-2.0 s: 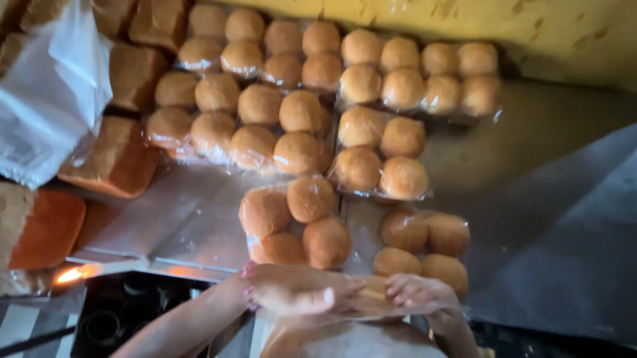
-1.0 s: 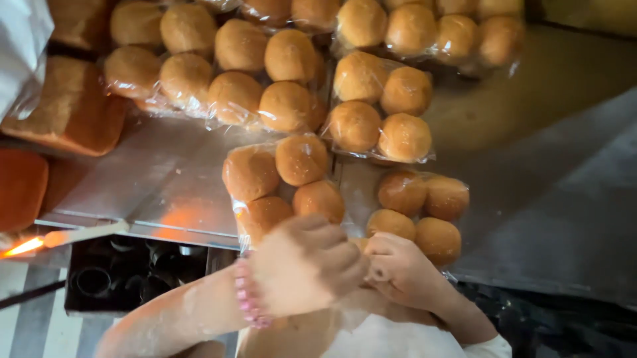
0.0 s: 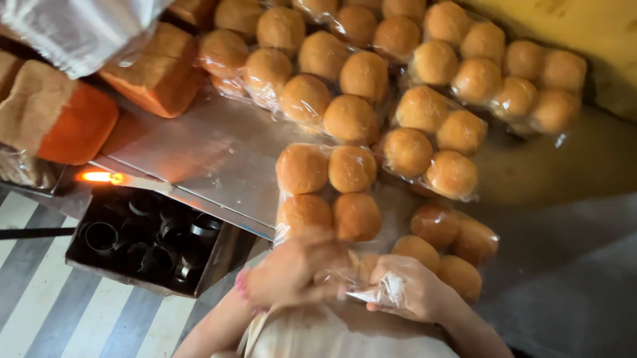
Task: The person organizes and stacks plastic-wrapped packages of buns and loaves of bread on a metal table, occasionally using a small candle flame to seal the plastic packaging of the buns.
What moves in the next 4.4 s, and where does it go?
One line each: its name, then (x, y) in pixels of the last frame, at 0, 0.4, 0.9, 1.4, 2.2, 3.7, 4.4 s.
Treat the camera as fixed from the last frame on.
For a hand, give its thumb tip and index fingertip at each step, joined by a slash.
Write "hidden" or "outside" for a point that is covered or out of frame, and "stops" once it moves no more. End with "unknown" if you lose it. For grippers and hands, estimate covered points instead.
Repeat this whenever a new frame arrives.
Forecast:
plastic-wrapped pack of four buns: (358, 276) (243, 291) (156, 263) (161, 238) (144, 239) (236, 237) (233, 214)
left hand: (345, 293)/(352, 265) (262, 287)/(266, 273) (164, 261)/(174, 258) (136, 211)/(155, 220) (124, 205)/(150, 211) (220, 248)/(216, 215) (212, 190)/(221, 165)
right hand: (367, 309)/(374, 286) (260, 300)/(254, 281) (172, 238)/(159, 221) (168, 181)/(176, 199) (157, 176)/(170, 200) (234, 215)/(236, 204) (245, 185)/(252, 197)

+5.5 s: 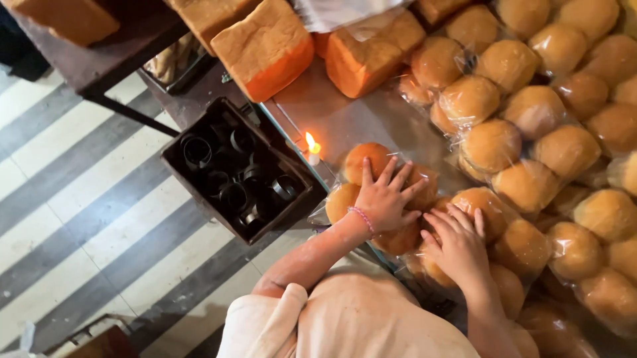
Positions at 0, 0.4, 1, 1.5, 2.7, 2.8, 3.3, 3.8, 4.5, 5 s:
plastic-wrapped pack of four buns: (381, 197) (390, 196) (379, 197) (350, 190) stops
plastic-wrapped pack of four buns: (552, 333) (552, 333) (552, 333) (552, 333) (552, 333) (552, 333) (552, 333) outside outside outside
stack of wrapped bun packs: (488, 251) (488, 251) (488, 251) (448, 263) (512, 304) (501, 298) (480, 302) (485, 304) (499, 312) (514, 311)
left hand: (416, 215)/(424, 179) (396, 244)/(394, 210) (378, 247)/(386, 216) (416, 236)/(418, 197) (435, 278)/(427, 240) (430, 274)/(421, 239) (419, 268)/(412, 242) (420, 276)/(415, 247) (427, 277)/(420, 245) (431, 281)/(429, 239)
right hand: (425, 231)/(429, 214) (393, 206)/(401, 179) (418, 235)/(438, 216) outside (512, 325)/(519, 303) (503, 309)/(510, 290) (524, 357)/(543, 340) outside outside outside

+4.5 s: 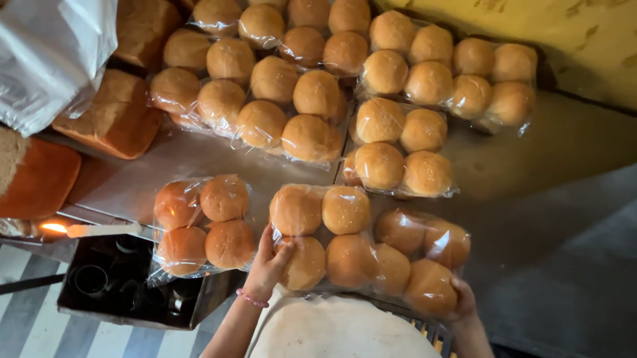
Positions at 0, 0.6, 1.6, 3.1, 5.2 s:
plastic-wrapped pack of four buns: (420, 262) (478, 236) (174, 234) stops
stack of wrapped bun packs: (323, 237) (286, 241) (286, 241) (612, 260) outside
left hand: (290, 245)/(278, 222) (281, 250)/(254, 220) (232, 274)/(223, 241) (531, 258)/(531, 224) (456, 253)/(456, 247)
right hand: (452, 281)/(438, 256) (436, 314)/(411, 296) (340, 237)/(351, 220) (631, 284)/(627, 294) outside

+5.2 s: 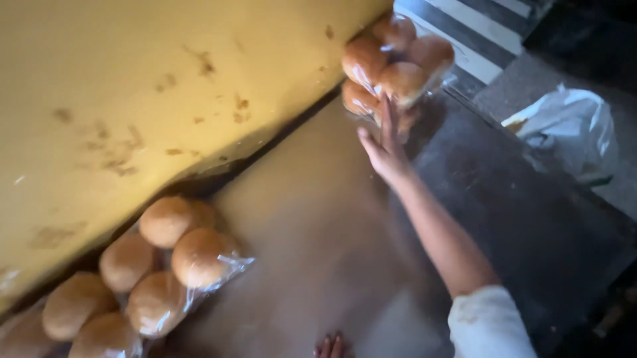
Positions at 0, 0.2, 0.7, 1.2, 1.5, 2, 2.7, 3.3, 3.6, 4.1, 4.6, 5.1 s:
stack of wrapped bun packs: (396, 68) (391, 83) stops
stack of wrapped bun packs: outside outside outside outside outside outside outside (266, 349) (346, 292) (427, 229) (462, 161) (470, 146)
left hand: (352, 338)/(346, 333) (360, 357)/(354, 348) outside outside outside outside outside outside (319, 340)/(299, 316) (370, 302)/(355, 274) (376, 323)/(381, 298) (374, 326)/(385, 304)
right hand: (358, 138)/(376, 97) (373, 205)/(325, 180) outside unknown

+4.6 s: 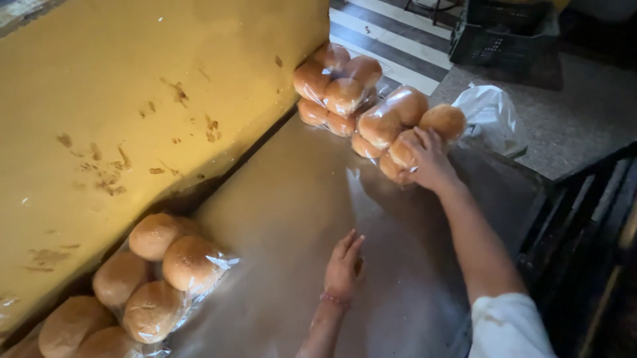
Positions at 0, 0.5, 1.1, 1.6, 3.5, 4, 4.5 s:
stack of wrapped bun packs: (408, 131) (413, 121) (425, 105) stops
stack of wrapped bun packs: (157, 273) (157, 273) (157, 273) (157, 273) (485, 178) (511, 156) (495, 144)
left hand: (359, 260)/(360, 236) (358, 261)/(363, 238) (315, 356)/(310, 344) outside unknown
right hand: (400, 175)/(402, 139) (418, 167)/(412, 125) (280, 220)/(277, 206) (261, 221)/(263, 220) (561, 177)/(550, 175) (579, 156)/(569, 152) (514, 186)/(532, 176)

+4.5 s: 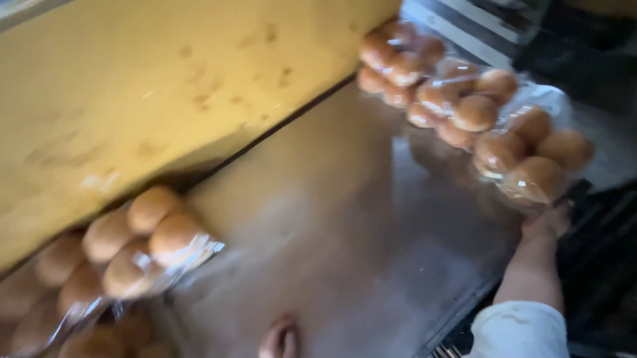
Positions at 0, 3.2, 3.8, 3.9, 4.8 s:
right hand: (543, 202)/(565, 195) (355, 133)/(361, 125) (221, 342)/(217, 339) outside outside

